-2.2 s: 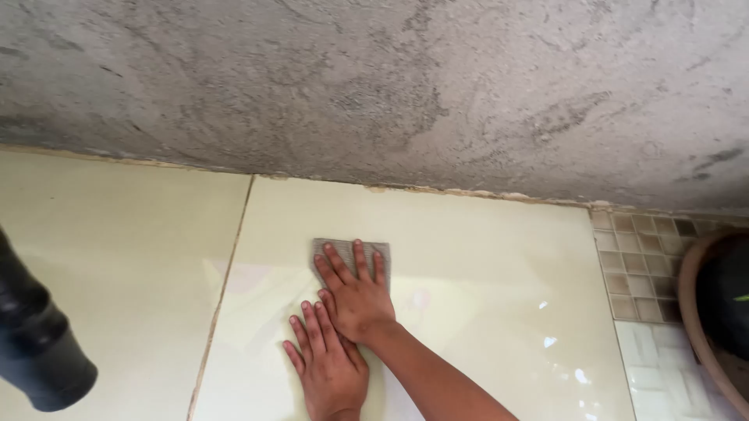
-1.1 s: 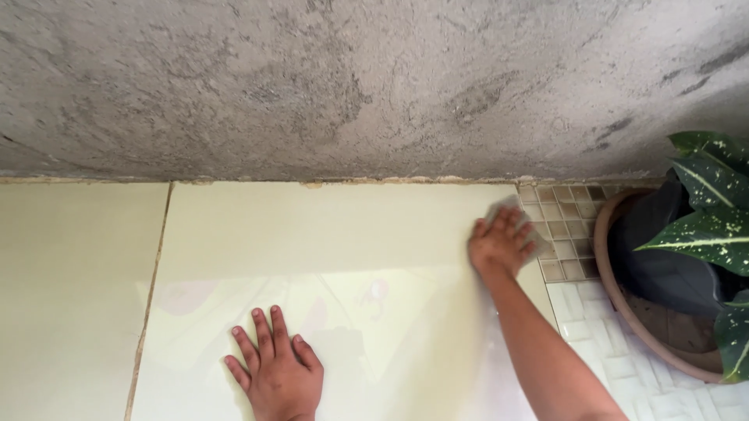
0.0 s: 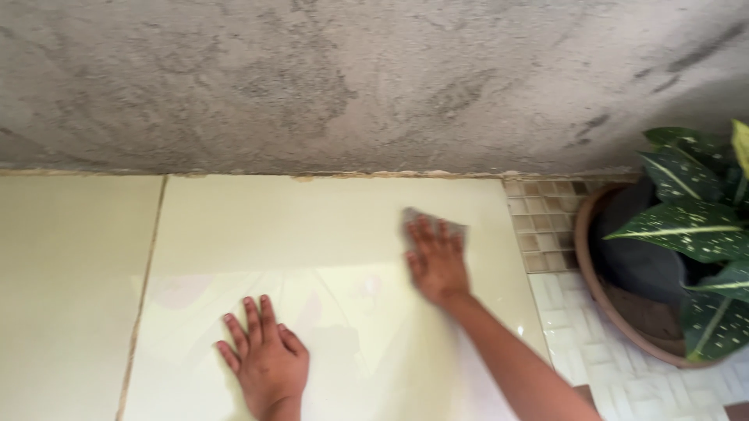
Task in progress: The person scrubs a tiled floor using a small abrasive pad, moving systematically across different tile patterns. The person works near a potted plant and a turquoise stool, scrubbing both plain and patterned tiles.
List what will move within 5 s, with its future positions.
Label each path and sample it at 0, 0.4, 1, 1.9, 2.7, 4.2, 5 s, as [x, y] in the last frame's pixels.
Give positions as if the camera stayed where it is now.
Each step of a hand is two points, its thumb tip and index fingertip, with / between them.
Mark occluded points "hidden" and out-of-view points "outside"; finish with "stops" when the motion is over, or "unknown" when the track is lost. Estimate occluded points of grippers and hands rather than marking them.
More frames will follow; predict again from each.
small gray scrubbing pad: [435, 236] [526, 242] [323, 285] [521, 281] [457, 282] [603, 392] [291, 402]
left hand: [281, 329]/[261, 298] [286, 329]/[264, 296] [283, 331]/[263, 298] [273, 337]/[263, 303] [276, 343]/[270, 304] [287, 406]/[265, 360] outside/[167, 389]
right hand: [409, 252]/[411, 223] [499, 246]/[511, 223] [289, 318]/[291, 278] [491, 290]/[498, 261] [420, 295]/[433, 261] [560, 374]/[585, 349] outside/[258, 390]

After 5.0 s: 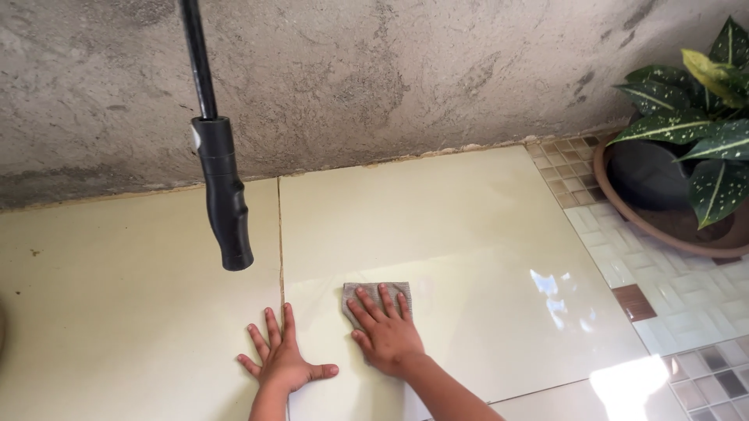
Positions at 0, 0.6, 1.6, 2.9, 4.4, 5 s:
small gray scrubbing pad: [377, 305] [555, 287] [294, 275] [447, 278] [494, 263] [326, 210]
left hand: [340, 375]/[283, 306] [342, 372]/[282, 301] [321, 360]/[258, 293] [329, 295]/[310, 285] [340, 337]/[289, 274] [324, 276]/[286, 204]
right hand: [355, 332]/[351, 299] [528, 289]/[538, 264] [268, 301]/[264, 272] [417, 286]/[428, 256] [459, 261]/[481, 240] [295, 228]/[298, 199]

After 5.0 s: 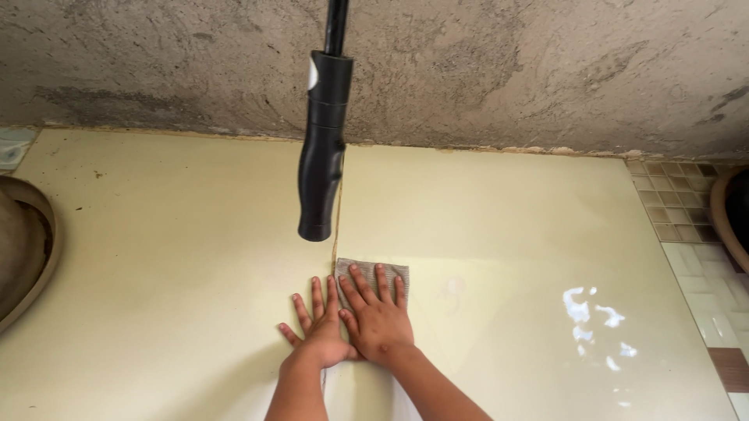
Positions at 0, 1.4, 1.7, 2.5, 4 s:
small gray scrubbing pad: [372, 287] [536, 356] [425, 419] outside outside
left hand: [369, 356]/[329, 276] [372, 415]/[317, 345] [378, 418]/[326, 348] outside/[313, 357] outside
right hand: [342, 307]/[343, 273] [498, 359]/[512, 330] outside/[403, 395] outside outside/[483, 419]

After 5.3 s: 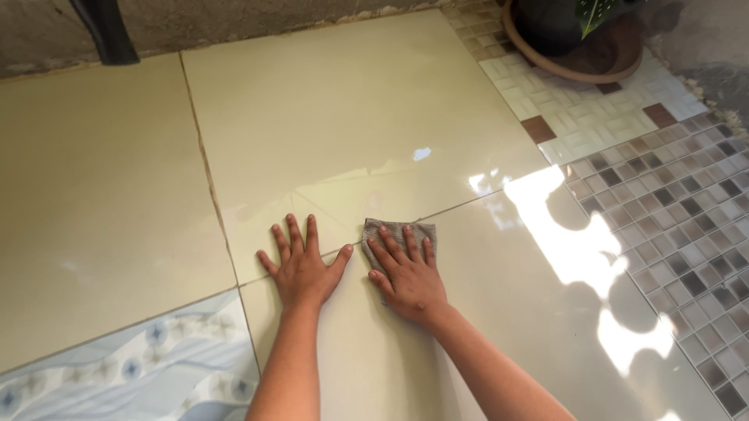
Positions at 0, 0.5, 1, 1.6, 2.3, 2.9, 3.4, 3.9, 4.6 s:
small gray scrubbing pad: [400, 247] [467, 236] [547, 215] [453, 193] [494, 162] [587, 148] [587, 133] [588, 136] [582, 129]
left hand: [350, 251]/[308, 218] [328, 249]/[313, 219] [392, 203]/[372, 164] [448, 164]/[428, 138] [467, 175]/[446, 135] [488, 147]/[491, 78] [520, 133]/[512, 73] [524, 129]/[517, 71] [526, 128]/[511, 75]
right hand: [372, 273]/[373, 238] [447, 260]/[443, 226] [515, 206]/[535, 190] [413, 205]/[421, 170] [466, 173]/[471, 149] [555, 154]/[573, 134] [548, 143]/[568, 119] [550, 155]/[564, 126] [548, 132]/[565, 115]

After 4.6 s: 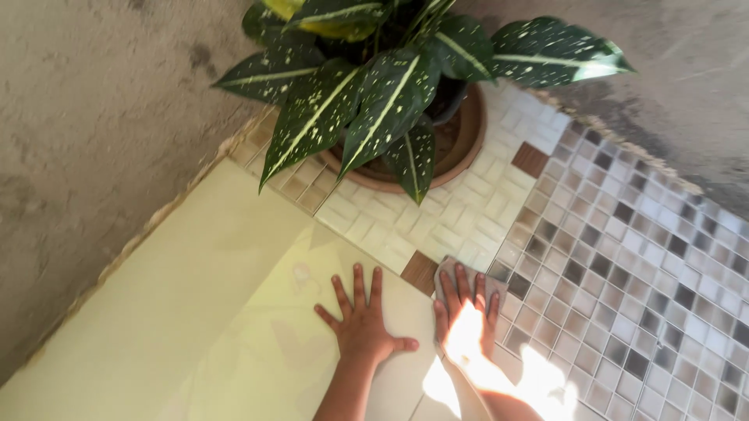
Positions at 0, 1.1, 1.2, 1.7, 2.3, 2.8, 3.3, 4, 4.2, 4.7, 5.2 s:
small gray scrubbing pad: [468, 291] outside outside [492, 356] outside outside [567, 363] outside outside outside outside
left hand: [416, 352]/[374, 268] [407, 337]/[361, 262] [407, 336]/[362, 260] [434, 344]/[422, 275] [510, 377]/[515, 321] [531, 365]/[542, 331] [513, 348]/[526, 325] [521, 357]/[532, 331] [523, 365]/[537, 340] [524, 375]/[541, 342] [524, 381]/[541, 342]
right hand: [438, 306]/[445, 275] outside [535, 412]/outside [462, 349]/[488, 329] outside outside [529, 348]/[558, 332] outside outside [549, 406]/[589, 397] outside

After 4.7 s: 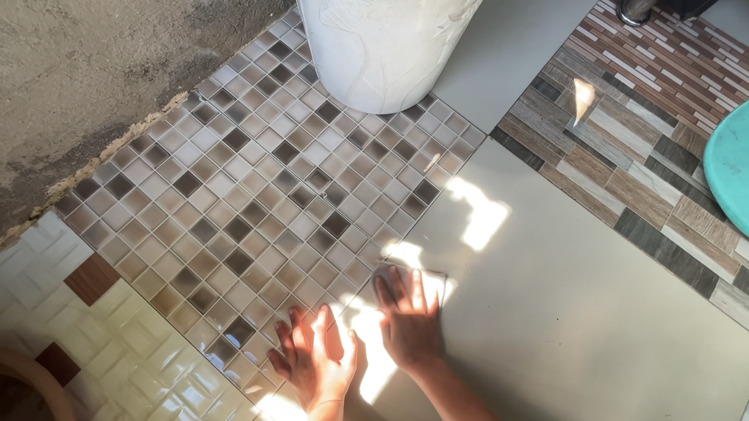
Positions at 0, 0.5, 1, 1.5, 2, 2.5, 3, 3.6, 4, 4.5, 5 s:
small gray scrubbing pad: [412, 292] [441, 289] [608, 366] [589, 359] [453, 346] [489, 384] outside outside outside outside outside
left hand: [354, 335]/[325, 310] [360, 335]/[328, 307] [370, 337]/[328, 301] [373, 340]/[328, 299] [371, 343]/[324, 301] [361, 343]/[315, 305] outside/[444, 381] outside/[436, 394] outside/[438, 404] outside/[449, 405] outside/[451, 405]
right hand: [385, 316]/[381, 278] [418, 305]/[416, 274] [578, 350]/[602, 333] [556, 337]/[585, 324] [417, 339]/[429, 308] [457, 382]/[472, 352] outside outside/[437, 404] outside outside outside/[476, 413]

